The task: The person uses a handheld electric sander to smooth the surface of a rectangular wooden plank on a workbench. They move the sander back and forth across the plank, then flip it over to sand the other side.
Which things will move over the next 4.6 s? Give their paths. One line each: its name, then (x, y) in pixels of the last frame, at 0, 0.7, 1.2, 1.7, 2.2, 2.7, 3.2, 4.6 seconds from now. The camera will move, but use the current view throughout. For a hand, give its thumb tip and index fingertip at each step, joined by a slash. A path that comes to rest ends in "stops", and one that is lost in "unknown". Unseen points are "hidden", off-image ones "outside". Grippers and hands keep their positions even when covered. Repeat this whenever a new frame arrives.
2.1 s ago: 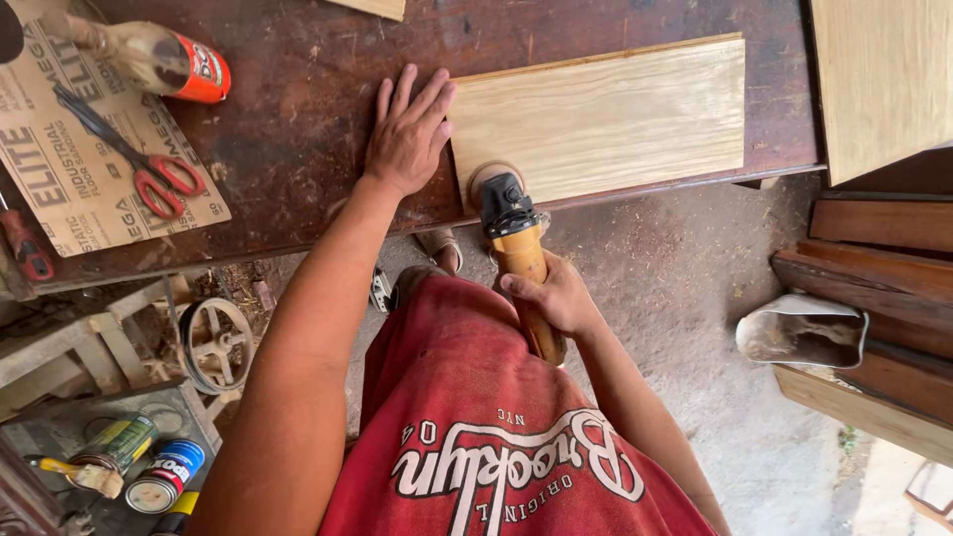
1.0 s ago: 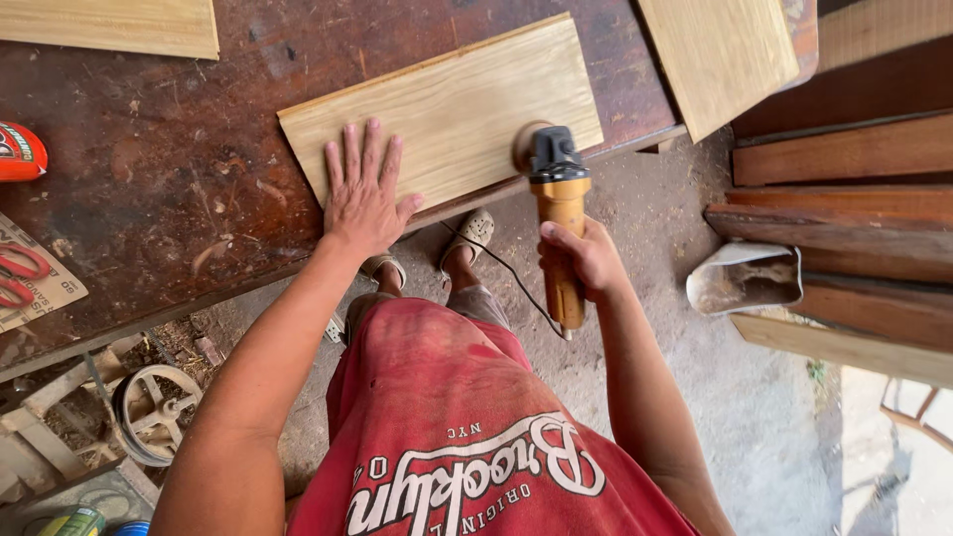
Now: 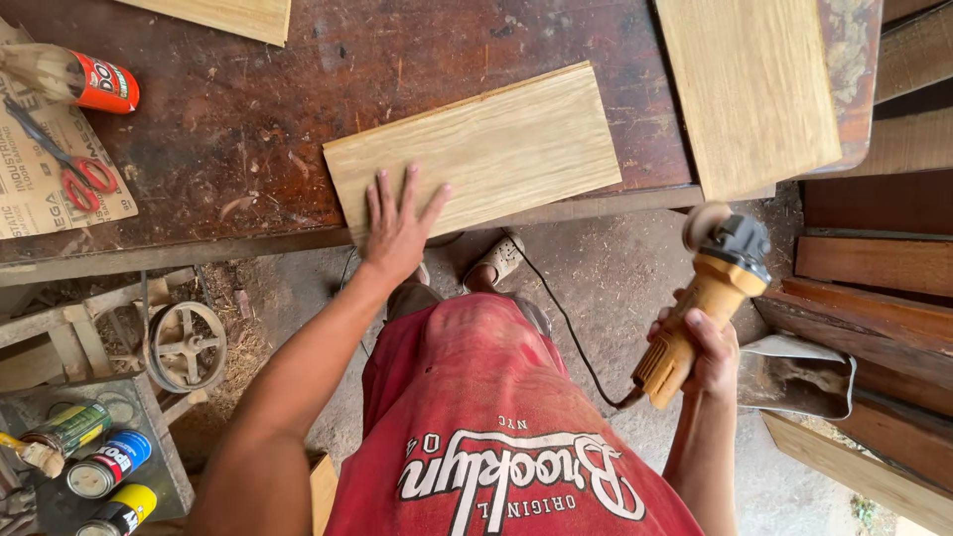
yellow and black electric sander: (706, 302) (696, 313) (538, 280) (401, 254) (535, 207) (484, 228) (616, 198) (481, 241)
light rectangular wooden plank: (474, 153) (468, 122) (495, 108) (486, 121) stops
left hand: (415, 233)/(450, 182) (395, 110)/(368, 127) (375, 125)/(357, 77) (360, 146)/(336, 91) (356, 148)/(335, 95) (360, 147)/(337, 89) (369, 160)/(340, 91) (368, 157)/(336, 89)
right hand: (692, 318)/(682, 294) (681, 335)/(670, 300) (518, 309)/(522, 288) (389, 283)/(403, 263) (515, 221)/(525, 221) (472, 242)/(485, 238) (599, 201)/(603, 208) (463, 253)/(477, 245)

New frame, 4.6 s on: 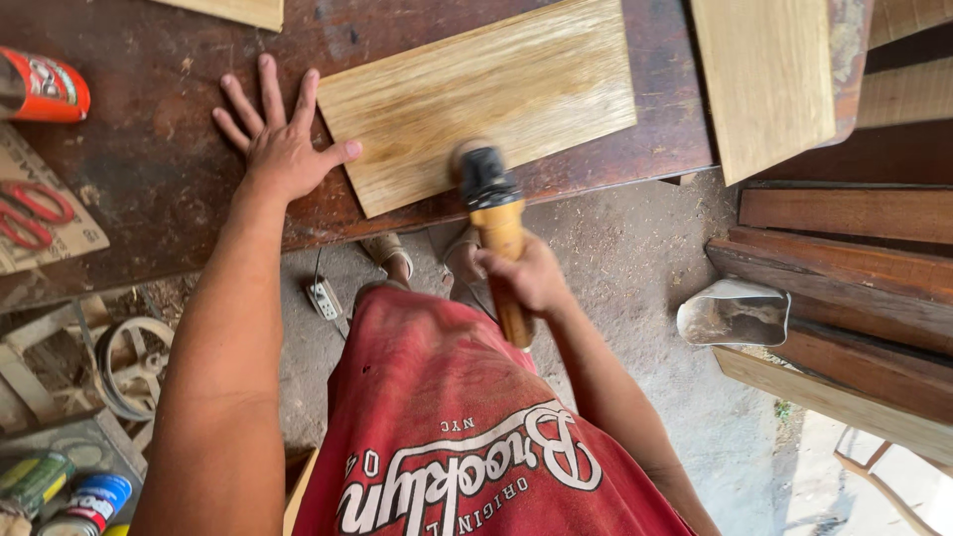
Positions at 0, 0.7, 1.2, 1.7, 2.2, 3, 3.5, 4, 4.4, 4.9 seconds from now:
yellow and black electric sander: (499, 238) (430, 260) (457, 242) (442, 234) (544, 212) (469, 236) (398, 256) (490, 242) (418, 270) (455, 250)
left hand: (359, 151)/(309, 69) (336, 142)/(301, 77) (328, 140)/(294, 81) (330, 140)/(296, 80) (335, 140)/(302, 78) (336, 139)/(304, 81) (323, 134)/(301, 80) (325, 132)/(302, 77) stops
right hand: (482, 253)/(491, 242) (418, 285)/(428, 269) (441, 261)/(450, 255) (424, 252)/(436, 246) (526, 218)/(526, 217) (451, 251)/(463, 248) (388, 281)/(402, 267) (469, 251)/(474, 247) (408, 296)/(418, 280) (439, 271)/(447, 265)

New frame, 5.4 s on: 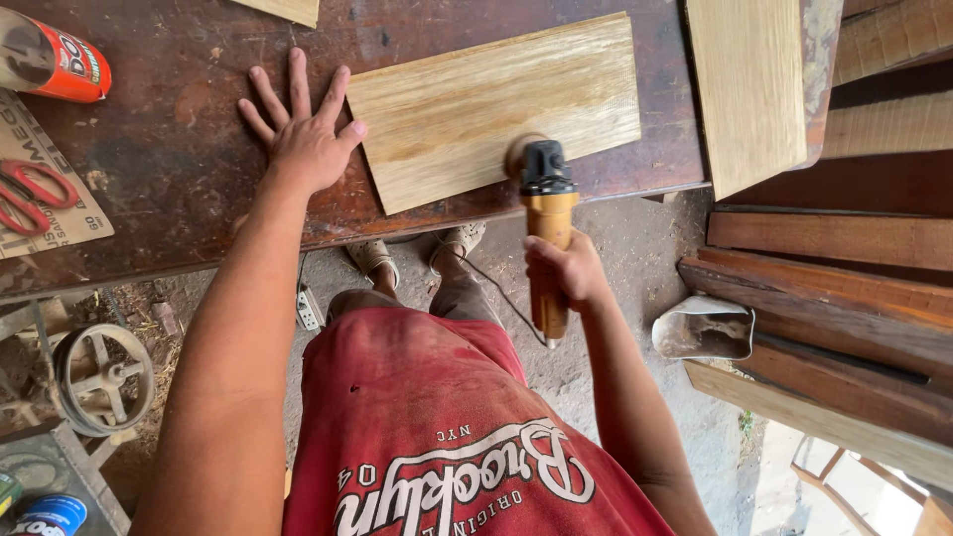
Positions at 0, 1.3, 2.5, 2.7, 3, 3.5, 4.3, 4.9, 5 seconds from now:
yellow and black electric sander: (548, 234) (625, 207) (624, 158) (562, 183) (591, 175) (588, 196) (602, 190) (596, 192) (541, 196)
left hand: (363, 127)/(343, 70) (433, 108)/(373, 50) (381, 164)/(371, 100) (382, 164)/(373, 100) (384, 161)/(375, 97) (388, 161)/(377, 101) stops
right hand: (531, 242)/(536, 242) (606, 217)/(604, 217) (604, 158)/(597, 169) (547, 191)/(547, 201) (570, 180)/(571, 188) (577, 196)/(575, 201) (592, 179)/(586, 191) (577, 198)/(576, 203) (530, 211)/(532, 213)

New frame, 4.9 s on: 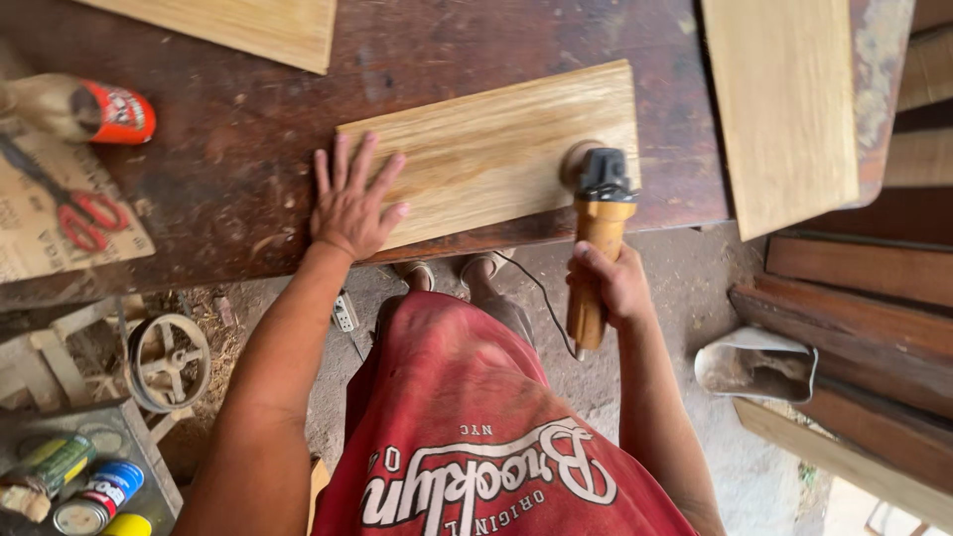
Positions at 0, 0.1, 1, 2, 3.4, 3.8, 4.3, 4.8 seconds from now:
yellow and black electric sander: (599, 238) (544, 240) (413, 267) (431, 264) (561, 222) (439, 259) (479, 224) (597, 213)
left hand: (405, 203)/(398, 153) (405, 206)/(399, 155) (342, 173)/(333, 141) (344, 174)/(340, 136) (355, 182)/(339, 135) (322, 162)/(328, 145) (345, 181)/(329, 139) (390, 179)/(359, 120)
right hand: (579, 245)/(580, 247) (533, 255)/(537, 255) (402, 296)/(417, 280) (418, 281)/(428, 272) (548, 224)/(548, 232) (424, 285)/(436, 266) (458, 241)/(472, 233) (576, 221)/(579, 220)

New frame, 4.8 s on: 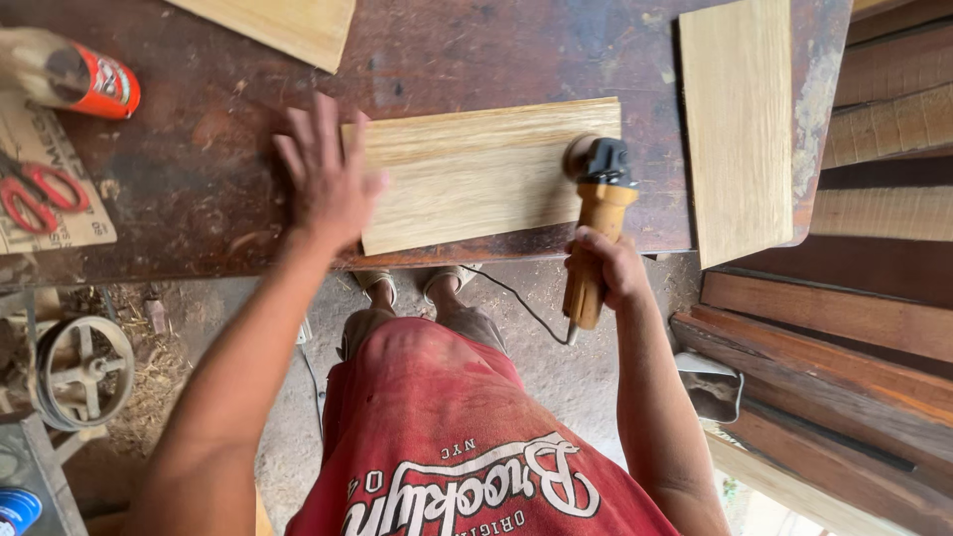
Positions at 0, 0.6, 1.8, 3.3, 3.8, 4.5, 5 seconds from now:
yellow and black electric sander: (599, 226) (587, 212) (591, 212) (485, 240) (486, 232) (531, 230) (413, 228)
left hand: (398, 177)/(372, 115) (433, 201)/(413, 138) (444, 230)/(426, 167) (371, 264)/(300, 184) stops
right hand: (579, 232)/(580, 232) (569, 228)/(571, 223) (578, 225)/(576, 229) (469, 255)/(476, 254) (470, 241)/(474, 242) (517, 232)/(514, 234) (398, 247)/(410, 246)

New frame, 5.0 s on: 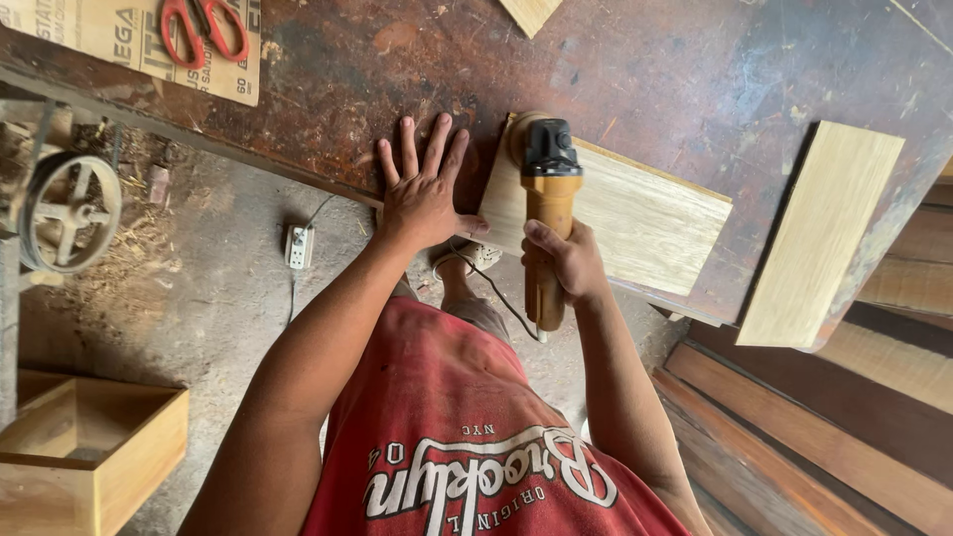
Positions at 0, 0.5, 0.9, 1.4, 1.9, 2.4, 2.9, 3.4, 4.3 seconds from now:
yellow and black electric sander: (548, 216) (554, 221) (624, 245) (697, 268) (689, 272) (700, 279) (687, 285) (620, 264) (583, 270)
left hand: (486, 235)/(456, 132) (486, 231)/(455, 126) (544, 221)/(546, 144) (558, 226)/(572, 160) (560, 221)/(574, 156) (560, 219)/(571, 154) (562, 217)/(575, 151) (538, 190)/(551, 125) (454, 181)/(504, 84)
right hand: (530, 228)/(532, 230) (541, 227)/(540, 234) (613, 245)/(606, 252) (687, 267)/(676, 272) (676, 281)/(675, 276) (689, 286)/(682, 282) (671, 299)/(669, 294) (606, 273)/(602, 275) (568, 277)/(565, 276)

